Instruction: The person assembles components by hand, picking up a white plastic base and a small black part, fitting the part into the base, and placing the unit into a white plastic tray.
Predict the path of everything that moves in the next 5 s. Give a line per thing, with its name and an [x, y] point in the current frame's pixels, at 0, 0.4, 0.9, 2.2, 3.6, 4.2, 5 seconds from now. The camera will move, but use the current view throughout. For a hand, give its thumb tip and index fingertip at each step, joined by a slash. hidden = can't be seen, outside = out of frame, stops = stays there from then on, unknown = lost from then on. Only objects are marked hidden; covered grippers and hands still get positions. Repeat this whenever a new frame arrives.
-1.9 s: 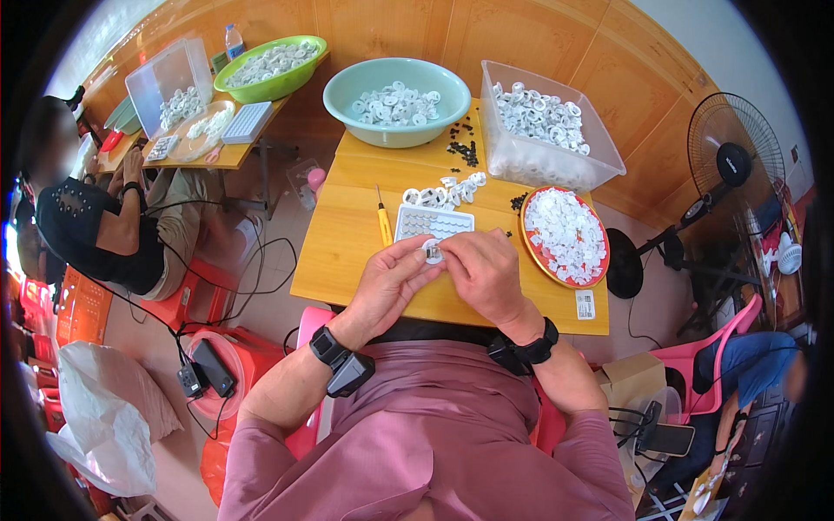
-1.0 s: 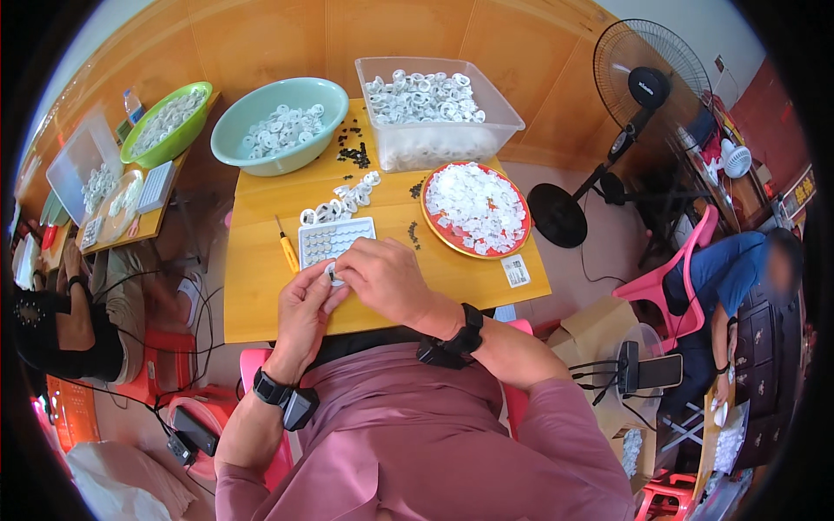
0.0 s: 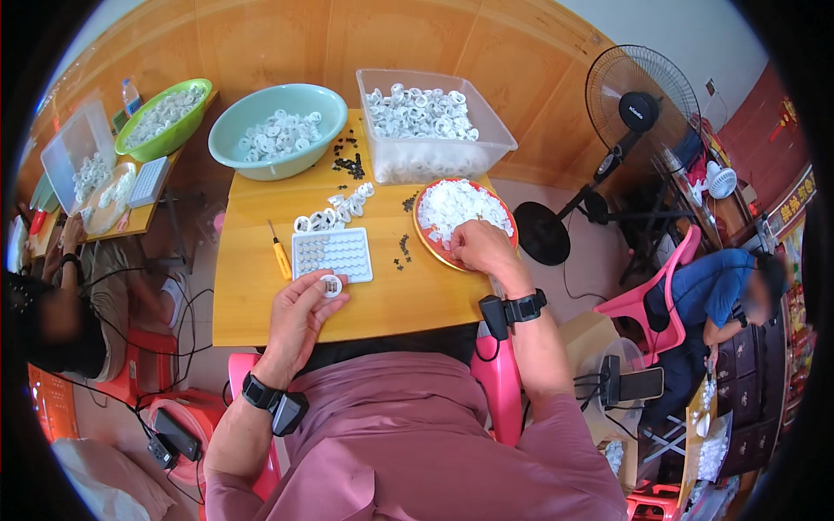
round white plastic base: [330, 285] [336, 277] [331, 275] [336, 286] [345, 290] [337, 286] [350, 290]
small white plastic cover: hidden [418, 229] [343, 272] [336, 283] hidden hidden hidden
right hand: [458, 252]/[459, 250] [417, 235]/[420, 228] [346, 278]/[348, 267] [348, 283]/[345, 271] [350, 297]/[345, 281] [346, 296]/[343, 279] [350, 282]/[344, 274]

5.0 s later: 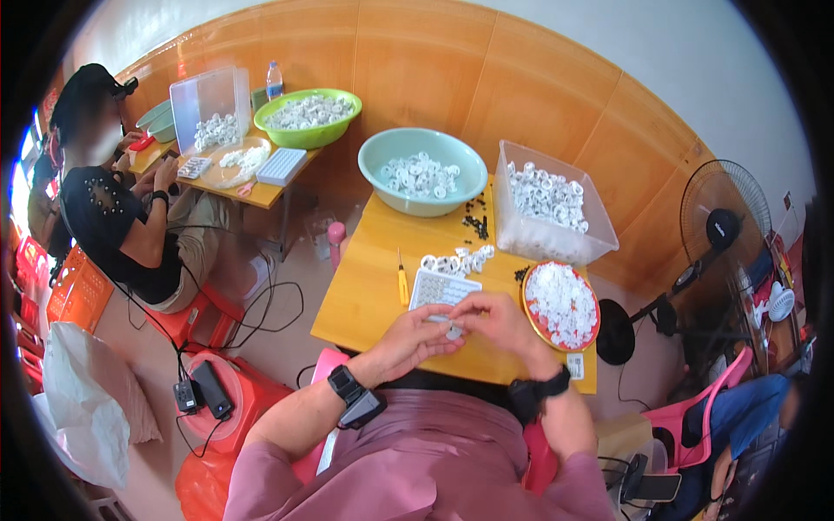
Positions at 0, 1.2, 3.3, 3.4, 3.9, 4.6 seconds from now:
round white plastic base: [486, 251] [486, 251] [450, 321] [436, 303] [410, 284] [425, 297]
left hand: [442, 320]/[451, 309] [446, 323]/[454, 324] [438, 315]/[450, 307] [423, 302]/[435, 293] [397, 284]/[407, 274] [412, 294]/[424, 285]
right hand: [457, 323]/[453, 315] outside/[467, 507] [459, 317]/[456, 313] [463, 308]/[461, 301] [459, 317]/[446, 302] [464, 304]/[461, 300]

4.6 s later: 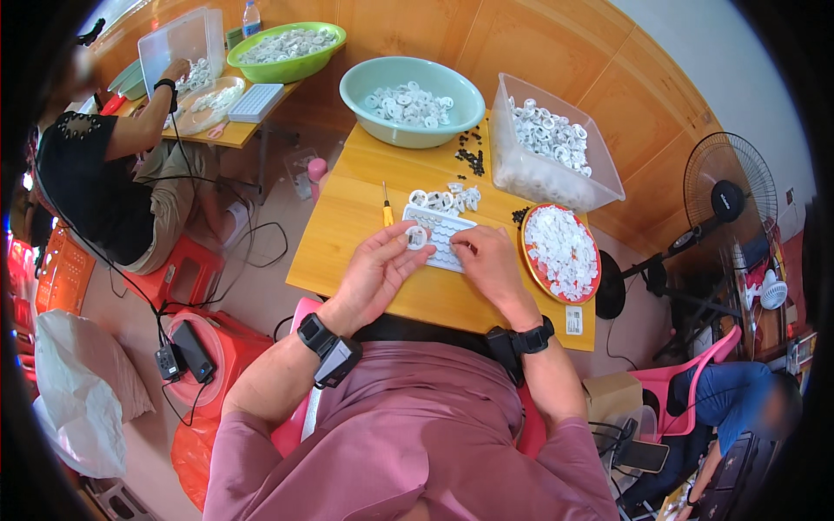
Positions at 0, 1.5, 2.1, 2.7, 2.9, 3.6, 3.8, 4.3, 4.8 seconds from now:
round white plastic base: [416, 237] [396, 221] [417, 237] [420, 239] [425, 243] [432, 250] [431, 250] [436, 260] [426, 262]
left hand: [401, 234]/[414, 224] [384, 221]/[395, 212] [402, 234]/[416, 225] [405, 236]/[419, 228] [411, 240]/[424, 232] [420, 247]/[432, 239] [416, 250]/[428, 241] [417, 256]/[427, 247] [423, 262]/[427, 255]
right hand: [458, 246]/[455, 241] [443, 261]/[435, 258] [451, 253]/[450, 251] [452, 248]/[450, 244] [451, 247]/[450, 241] [446, 255]/[445, 253] [440, 253]/[441, 250] [439, 256]/[443, 252] [550, 259]/[548, 251]

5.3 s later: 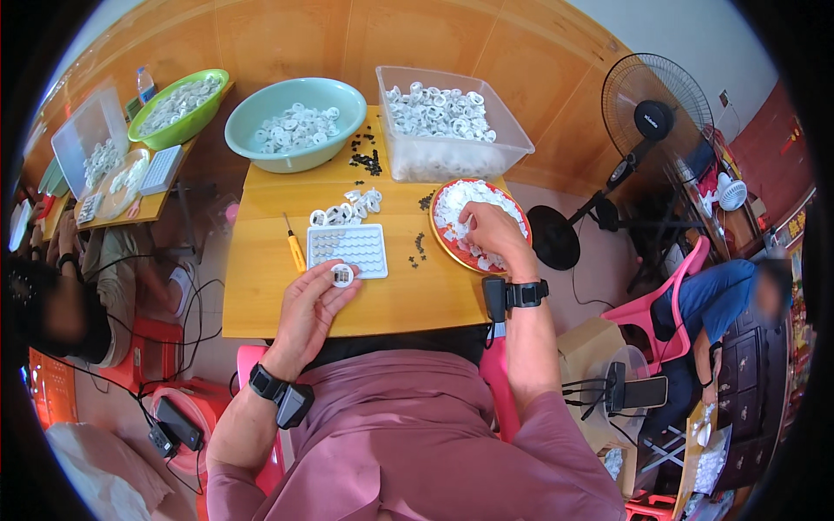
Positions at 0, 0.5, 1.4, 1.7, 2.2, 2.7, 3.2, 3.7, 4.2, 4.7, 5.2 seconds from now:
round white plastic base: [341, 275] [343, 276] [326, 264] [332, 266] [337, 268] [334, 267] [343, 281] [351, 286] [351, 275] stops
small white plastic cover: hidden hidden hidden hidden hidden hidden [374, 267] [355, 275] [365, 268] [352, 274] [347, 272]
left hand: [329, 272]/[344, 264] [332, 273]/[344, 264] [308, 261]/[324, 253] [313, 262]/[329, 253] [319, 265]/[334, 256] [318, 265]/[333, 255] [328, 268]/[342, 265] [344, 277]/[352, 278] [334, 270]/[354, 264] [335, 272]/[354, 263] [342, 275]/[351, 261]
right hand: [472, 243]/[469, 231] [472, 236]/[471, 228] [388, 246]/[388, 240] [384, 260]/[384, 251] [383, 260]/[383, 254] [376, 266]/[372, 259] [375, 257]/[371, 248] [360, 275]/[359, 269] [368, 261]/[366, 258] [361, 272]/[360, 265] [357, 275]/[359, 265]

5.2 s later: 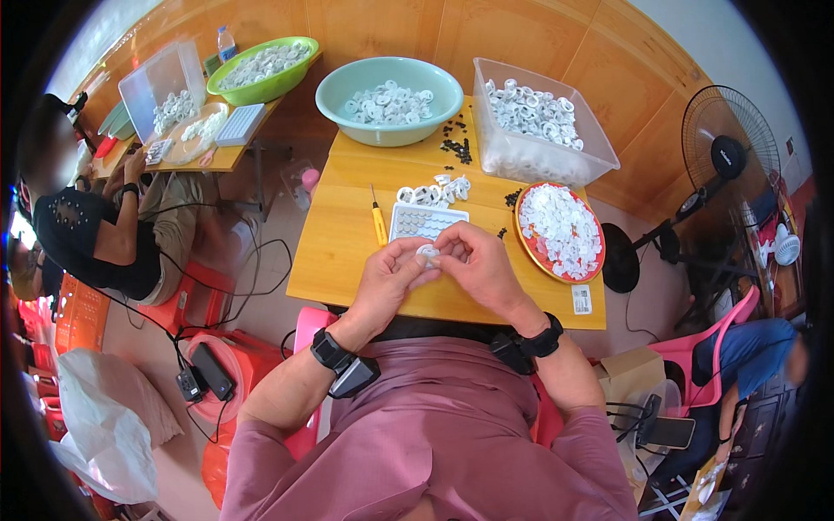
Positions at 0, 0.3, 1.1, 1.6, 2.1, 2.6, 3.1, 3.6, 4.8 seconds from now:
round white plastic base: [427, 255] [427, 257] [433, 256] [436, 258] [434, 260] [430, 247] [430, 252] [420, 85] [418, 97]
round white plastic base: [421, 194] [421, 194] [421, 194] [421, 194] [421, 194] [421, 194] [421, 194] [421, 194] [445, 266]
left hand: [422, 255]/[433, 243] [425, 258]/[428, 244] [419, 250]/[433, 246] [420, 254]/[430, 247] [423, 260]/[430, 245] [419, 253]/[424, 237] [419, 252]/[426, 240] [428, 251]/[437, 252] [431, 258]/[442, 260]
right hand: [438, 257]/[441, 248] [440, 258]/[438, 250] [444, 254]/[445, 244] [442, 264]/[444, 247] [441, 269]/[442, 254] [437, 265]/[438, 249] [437, 264]/[434, 248] [458, 130]/[454, 124] [445, 260]/[441, 253]

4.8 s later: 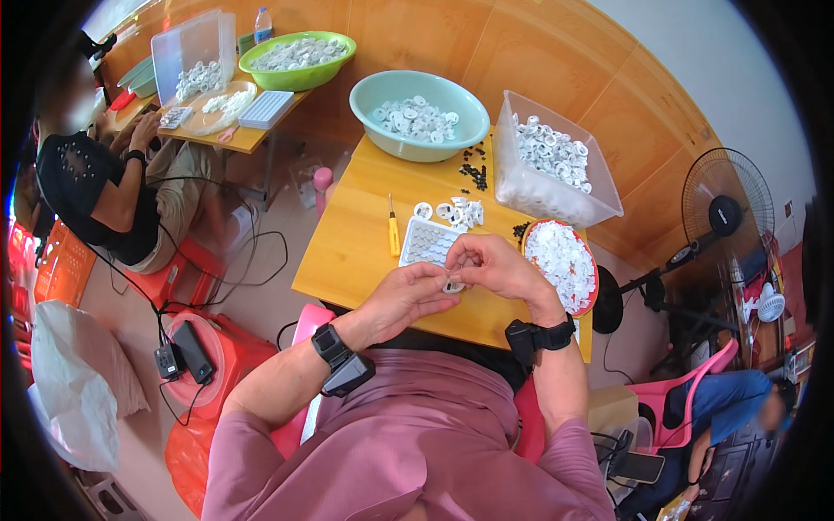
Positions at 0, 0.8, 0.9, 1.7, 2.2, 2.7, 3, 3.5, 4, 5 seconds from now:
round white plastic base: [452, 284] [408, 239] [409, 240] [434, 264] [434, 265] [430, 262] [426, 258] [428, 262] [430, 262] [426, 268]
left hand: [440, 274]/[448, 277] [390, 233]/[401, 225] [393, 235]/[405, 226] [419, 257]/[437, 254] [422, 260]/[438, 255] [416, 254]/[434, 251] [412, 250]/[429, 247] [414, 253]/[432, 250] [416, 253]/[433, 251] [419, 260]/[433, 256]
right hand: [453, 278]/[449, 271] [468, 268]/[453, 251] [470, 266]/[456, 249] [451, 260]/[453, 258] [444, 266]/[445, 264] [454, 258]/[454, 255] [456, 253]/[454, 251] [454, 258]/[454, 254] [442, 260]/[444, 259] [436, 263]/[440, 259]

